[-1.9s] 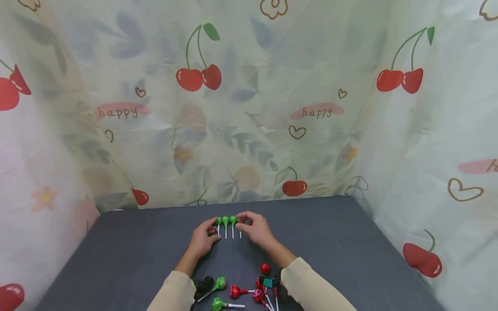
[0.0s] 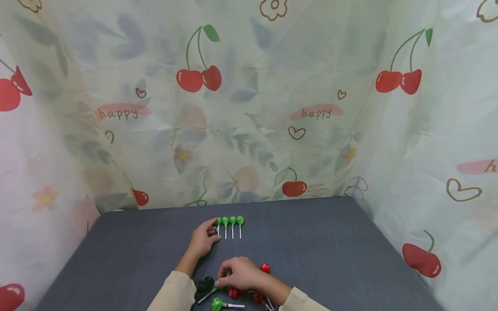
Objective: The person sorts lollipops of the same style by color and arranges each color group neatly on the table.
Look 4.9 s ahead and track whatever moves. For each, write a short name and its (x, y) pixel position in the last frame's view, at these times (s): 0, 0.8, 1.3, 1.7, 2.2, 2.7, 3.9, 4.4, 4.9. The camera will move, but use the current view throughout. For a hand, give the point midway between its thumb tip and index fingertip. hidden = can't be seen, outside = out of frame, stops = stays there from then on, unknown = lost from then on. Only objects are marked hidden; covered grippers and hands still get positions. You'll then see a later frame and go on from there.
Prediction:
green lollipop: (216, 288) (218, 288) (222, 284) (223, 274) (232, 255) (247, 244) (253, 230) (251, 225) (249, 223)
right hand: (219, 277) (222, 279) (224, 276) (225, 265) (232, 248) (246, 236) (252, 221) (250, 217) (248, 215)

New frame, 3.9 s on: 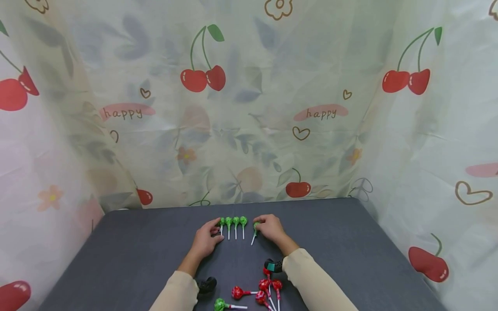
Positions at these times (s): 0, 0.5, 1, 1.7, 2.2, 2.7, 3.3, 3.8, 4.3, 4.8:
right hand: (255, 221) (254, 217) (252, 215) (251, 215) (251, 216) (252, 216) (253, 222) (238, 237) (224, 262) (219, 288)

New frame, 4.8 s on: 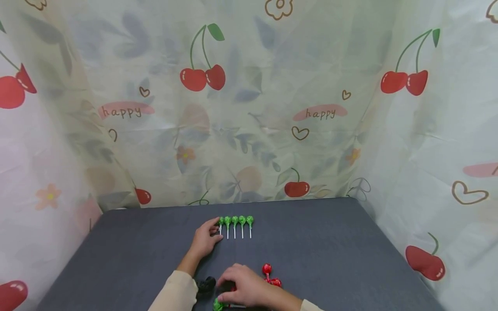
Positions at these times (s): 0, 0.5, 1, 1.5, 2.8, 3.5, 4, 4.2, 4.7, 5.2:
green lollipop: (222, 305) (222, 305) (223, 305) (225, 294) (250, 231) (259, 225) stops
right hand: (219, 287) (217, 298) (218, 300) (220, 287) (247, 224) (256, 218) stops

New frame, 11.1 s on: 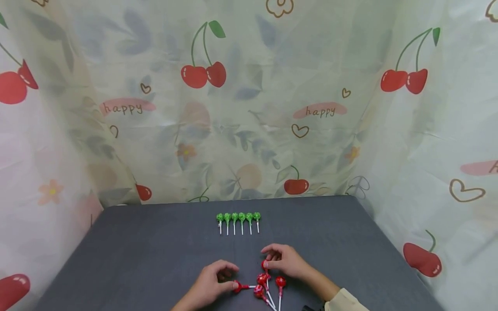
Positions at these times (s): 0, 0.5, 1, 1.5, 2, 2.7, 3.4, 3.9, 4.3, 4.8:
red lollipop: (240, 287) (241, 287) (240, 284) (234, 274) (226, 259) (217, 247) stops
left hand: (239, 272) (242, 281) (241, 279) (233, 269) (225, 255) (218, 238) stops

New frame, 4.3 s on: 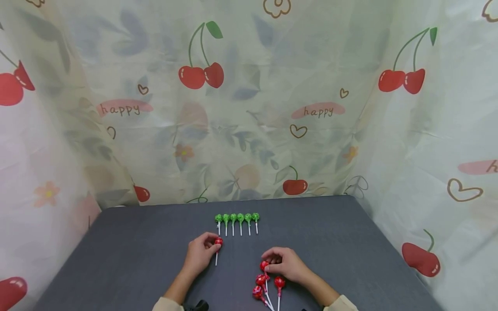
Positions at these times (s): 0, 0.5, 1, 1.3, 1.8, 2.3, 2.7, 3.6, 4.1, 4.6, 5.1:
red lollipop: (265, 270) (265, 270) (265, 269) (265, 268) (264, 258) (254, 246) (243, 244) (230, 246) stops
right hand: (263, 260) (262, 260) (262, 261) (262, 259) (261, 249) (251, 238) (242, 235) (229, 238) stops

